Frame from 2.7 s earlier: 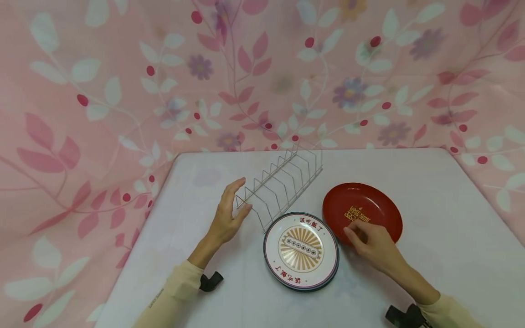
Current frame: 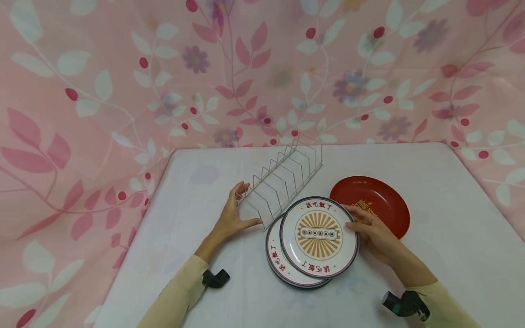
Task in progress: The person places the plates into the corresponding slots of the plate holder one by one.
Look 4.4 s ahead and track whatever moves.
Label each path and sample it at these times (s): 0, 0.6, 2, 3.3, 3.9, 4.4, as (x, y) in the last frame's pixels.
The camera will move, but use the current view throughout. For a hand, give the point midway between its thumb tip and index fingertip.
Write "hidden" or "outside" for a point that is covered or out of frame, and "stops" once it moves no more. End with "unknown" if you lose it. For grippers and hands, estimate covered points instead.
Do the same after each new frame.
white plate with gold sunburst: (319, 237) (326, 208) (284, 167) (271, 176) stops
white plate with gold sunburst: (287, 260) (287, 260) (287, 260) (287, 260) (287, 260) (306, 249)
right hand: (340, 214) (350, 190) (294, 145) (294, 166) (319, 209) (321, 224)

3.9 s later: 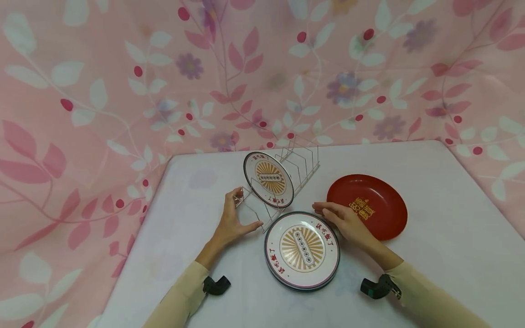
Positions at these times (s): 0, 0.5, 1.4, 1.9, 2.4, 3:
white plate with gold sunburst: (302, 250) (301, 251) (314, 242) (316, 240) (329, 222) (319, 142)
right hand: (317, 210) (320, 226) (332, 217) (336, 220) (354, 206) (355, 122)

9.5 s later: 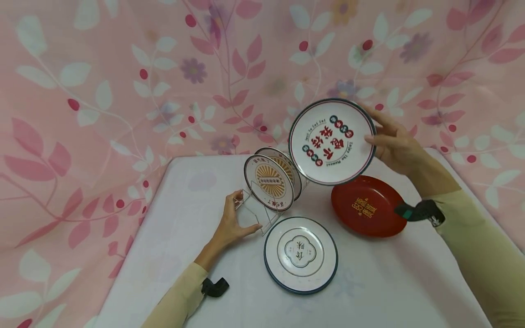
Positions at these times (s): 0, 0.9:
white plate with red characters and colored circles: (332, 142) (298, 150)
right hand: (361, 121) (308, 130)

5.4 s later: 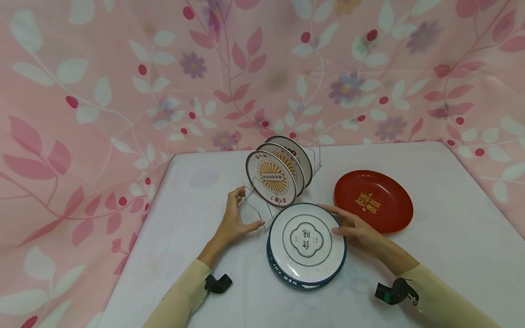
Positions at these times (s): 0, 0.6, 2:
white blue-rimmed plate with clover emblem: (308, 242) (311, 241) (325, 114)
right hand: (323, 219) (328, 219) (349, 95)

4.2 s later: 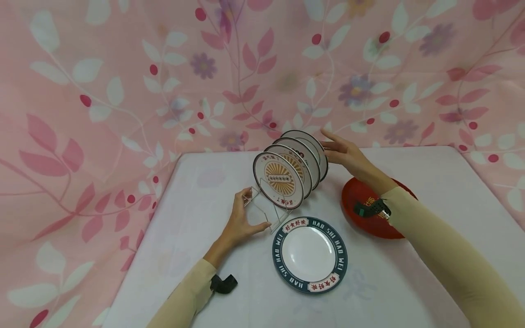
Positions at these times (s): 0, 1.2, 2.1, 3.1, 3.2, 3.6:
plate with teal lettered rim: (310, 254) (310, 254) (310, 256) (324, 239) (326, 236) (346, 196)
right hand: (322, 141) (330, 226) (333, 237) (352, 224) (355, 221) (381, 184)

